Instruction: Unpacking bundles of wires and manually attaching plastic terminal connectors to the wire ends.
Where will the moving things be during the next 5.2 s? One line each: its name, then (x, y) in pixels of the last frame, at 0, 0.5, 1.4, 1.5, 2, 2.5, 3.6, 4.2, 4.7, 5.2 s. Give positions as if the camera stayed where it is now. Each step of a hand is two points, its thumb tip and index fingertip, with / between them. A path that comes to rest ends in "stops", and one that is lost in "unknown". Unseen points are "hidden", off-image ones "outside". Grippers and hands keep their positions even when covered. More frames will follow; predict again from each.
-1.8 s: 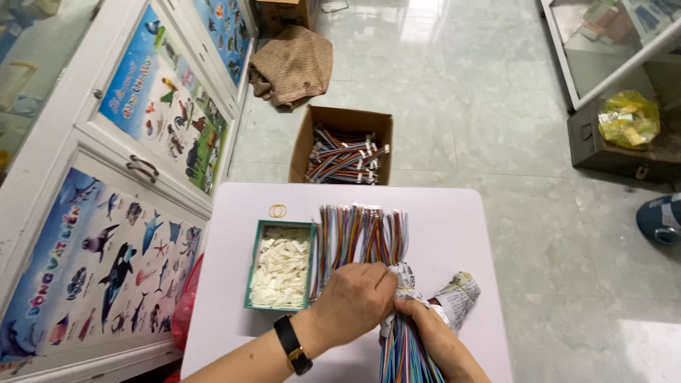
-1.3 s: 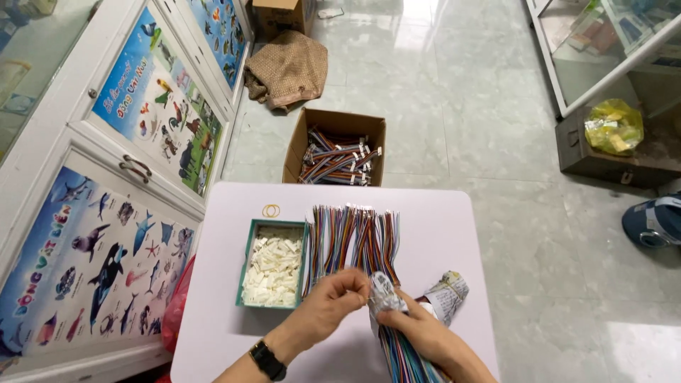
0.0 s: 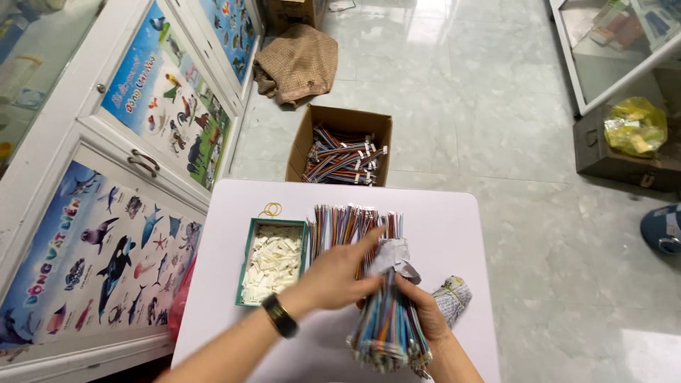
bundle of blue and multicolored wires: (389, 317) (389, 327) (348, 240) stops
bundle of orange and multicolored wires: (449, 303) (449, 303) (449, 303) (449, 303) (449, 303) (478, 310) (468, 324) (440, 334) (455, 313) (423, 299)
white printed paper wrapper: (394, 261) (364, 253) (459, 239) (428, 254) (316, 290) (388, 311) (340, 332) (371, 317) (256, 242) (258, 242)
gray newspaper wrapper: (452, 297) (452, 297) (452, 297) (452, 297) (452, 297) (471, 265) (436, 275) (411, 281) (453, 264) (434, 256)
small white paper label: hidden hidden (423, 316) (423, 316) (423, 316) hidden (471, 341) (431, 355) (471, 327) (431, 303)
yellow rubber band: (455, 289) (455, 289) (455, 289) (455, 289) (455, 289) (473, 257) (430, 268) (393, 268) (272, 203) (274, 206)
left hand: (382, 280)/(380, 230) (342, 232)/(337, 219) (366, 237)/(324, 202) (363, 230)/(326, 198) (313, 239)/(317, 251) (438, 266)/(437, 262) (408, 285)/(407, 290) (368, 234)/(384, 230) (272, 197)/(275, 198) (294, 199)/(284, 199)
right hand: (402, 271)/(375, 279) (382, 328)/(359, 306) (473, 265)/(461, 264) (445, 274)/(436, 274) (456, 282)/(487, 286) (484, 285)/(446, 265) (434, 280)/(415, 281) (393, 301)/(402, 266) (449, 273)/(430, 278) (447, 250)/(422, 256)

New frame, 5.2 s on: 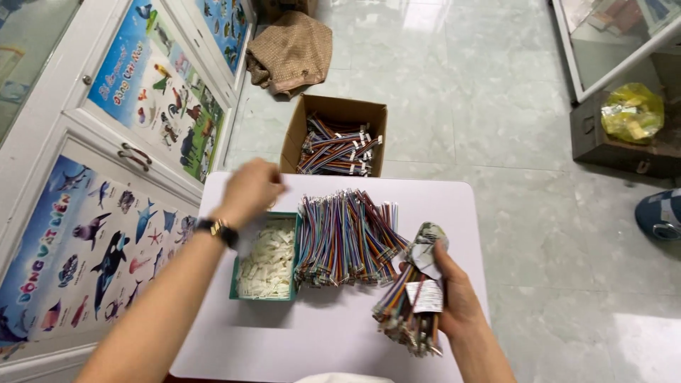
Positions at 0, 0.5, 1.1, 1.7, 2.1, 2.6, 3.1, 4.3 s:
bundle of orange and multicolored wires: (415, 293) (409, 300) (412, 320) (415, 307) (409, 243) (375, 243) stops
white printed paper wrapper: (250, 234) (352, 336) (322, 311) (297, 290) (262, 322) (320, 284) (290, 307) (128, 310)
gray newspaper wrapper: (427, 249) (420, 241) (409, 272) (317, 230) (276, 266) (296, 292) (260, 300) (125, 309)
small white paper label: (425, 296) (408, 288) hidden hidden hidden hidden hidden hidden
yellow rubber band: (304, 196) (369, 201) stops
left hand: (287, 190)/(277, 190) (400, 273)/(394, 275) (408, 267)/(408, 260) (292, 221)/(298, 221) (245, 252)/(254, 251) (289, 211)/(297, 210) (267, 225)/(260, 191) (88, 296)/(119, 297)
right hand: (442, 243)/(416, 249) (425, 242)/(405, 249) (418, 288)/(397, 290) (416, 330)/(392, 257) (392, 234)/(409, 211) (343, 244)/(325, 234) (313, 239)/(299, 238) unknown

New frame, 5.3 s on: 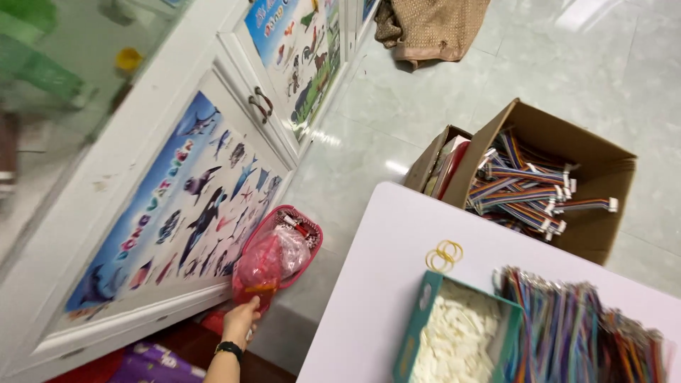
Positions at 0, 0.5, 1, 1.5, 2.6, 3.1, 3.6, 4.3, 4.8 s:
white printed paper wrapper: (251, 328) (249, 292) (264, 270) (270, 292) hidden hidden hidden hidden hidden
gray newspaper wrapper: (251, 328) (249, 292) (264, 270) (270, 292) hidden hidden hidden hidden hidden
red plastic bag: (259, 272) (244, 261) (324, 239) (323, 276) (236, 300) (249, 302) (252, 290) (256, 302) (256, 302)
left hand: (257, 295)/(259, 302) (252, 260)/(253, 262) (261, 236)/(286, 238) (275, 246)/(297, 238) unknown

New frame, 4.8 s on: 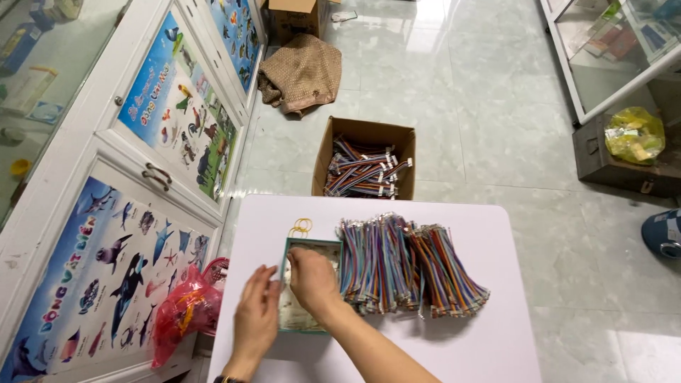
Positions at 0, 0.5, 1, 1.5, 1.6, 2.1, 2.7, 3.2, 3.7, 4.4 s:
handful of white plastic connectors: (301, 266) (390, 312) (493, 318) (477, 310) (473, 309) (468, 331) hidden hidden (457, 310) (467, 336)
rainbow ribbon cable: hidden hidden (441, 271) (429, 259) (428, 259) (420, 287) (428, 343) (419, 344) (397, 329) (394, 342)
left hand: (275, 282)/(275, 265) (382, 268)/(381, 245) (444, 278)/(433, 276) (452, 298)/(453, 294) (448, 294)/(450, 296) (409, 238)/(418, 237) (458, 291)/(460, 299) (447, 293)/(448, 302) (419, 286)/(425, 292) (433, 318)/(437, 324)
right hand: (293, 261)/(291, 255) (395, 280)/(381, 280) (490, 281)/(473, 296) (450, 300)/(450, 308) (449, 301)/(449, 311) (442, 332)/(438, 342) (455, 268)/(443, 281) (449, 273)/(434, 282) (450, 273)/(427, 277) (439, 317)/(420, 312)

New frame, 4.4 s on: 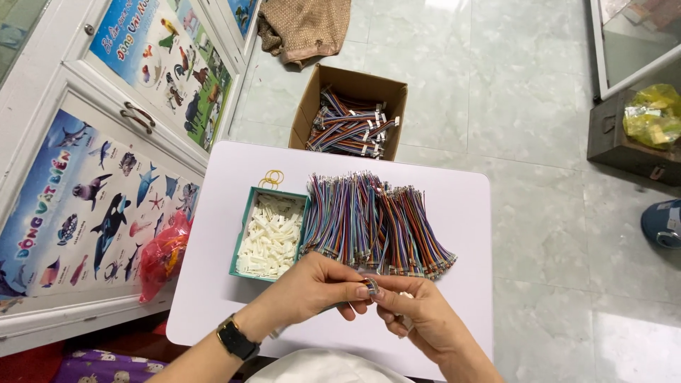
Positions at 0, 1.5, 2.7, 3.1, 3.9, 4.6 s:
handful of white plastic connectors: (403, 314) (413, 304) (408, 294) (406, 297) (445, 317) hidden
rainbow ribbon cable: (325, 306) (318, 300) (355, 285) (358, 290) (348, 309) (348, 309)
white plastic connector: (376, 287) (375, 294) (378, 283) (374, 290) (380, 312) (380, 312)
left hand: (364, 289)/(371, 296) (362, 296)/(358, 306) (364, 289)/(355, 299) (366, 296)/(356, 304) (410, 261)/(416, 267) (393, 244)/(404, 252)
right hand: (378, 291)/(363, 284) (381, 291)/(374, 290) (379, 280)/(375, 278) (380, 287)/(374, 285) (425, 280)/(426, 282) (401, 285)/(399, 298)

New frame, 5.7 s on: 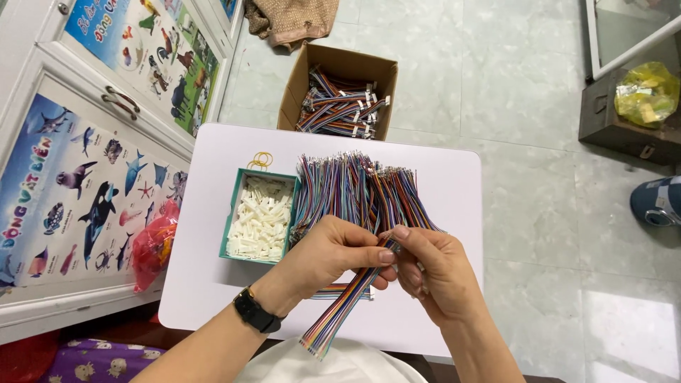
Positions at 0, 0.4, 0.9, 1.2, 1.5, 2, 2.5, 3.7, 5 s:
handful of white plastic connectors: hidden hidden (408, 296) (405, 292) (401, 287) (394, 279) (392, 295) (409, 307) (402, 285)
rainbow ribbon cable: (348, 298) (339, 294) (340, 294) (334, 300) (331, 298) (319, 297) (316, 297) (303, 290) (308, 290)
white plastic connector: hidden hidden hidden hidden hidden (381, 262) (384, 263) (373, 284) (368, 276)
left hand: (387, 253)/(390, 263) (382, 251)/(385, 260) (381, 251)/(387, 261) (379, 255)/(383, 266) (372, 253)/(378, 267) (368, 273)/(373, 284) (363, 272)/(370, 281) (357, 290)/(352, 301) (358, 281)/(353, 290)
right hand: (403, 227)/(391, 245) (398, 226)/(385, 247) (406, 231)/(402, 268) (394, 236)/(377, 243) (386, 242)/(373, 244) (391, 249)/(376, 244) (388, 259)/(382, 255) (383, 281)/(375, 277) (372, 276)/(370, 274)

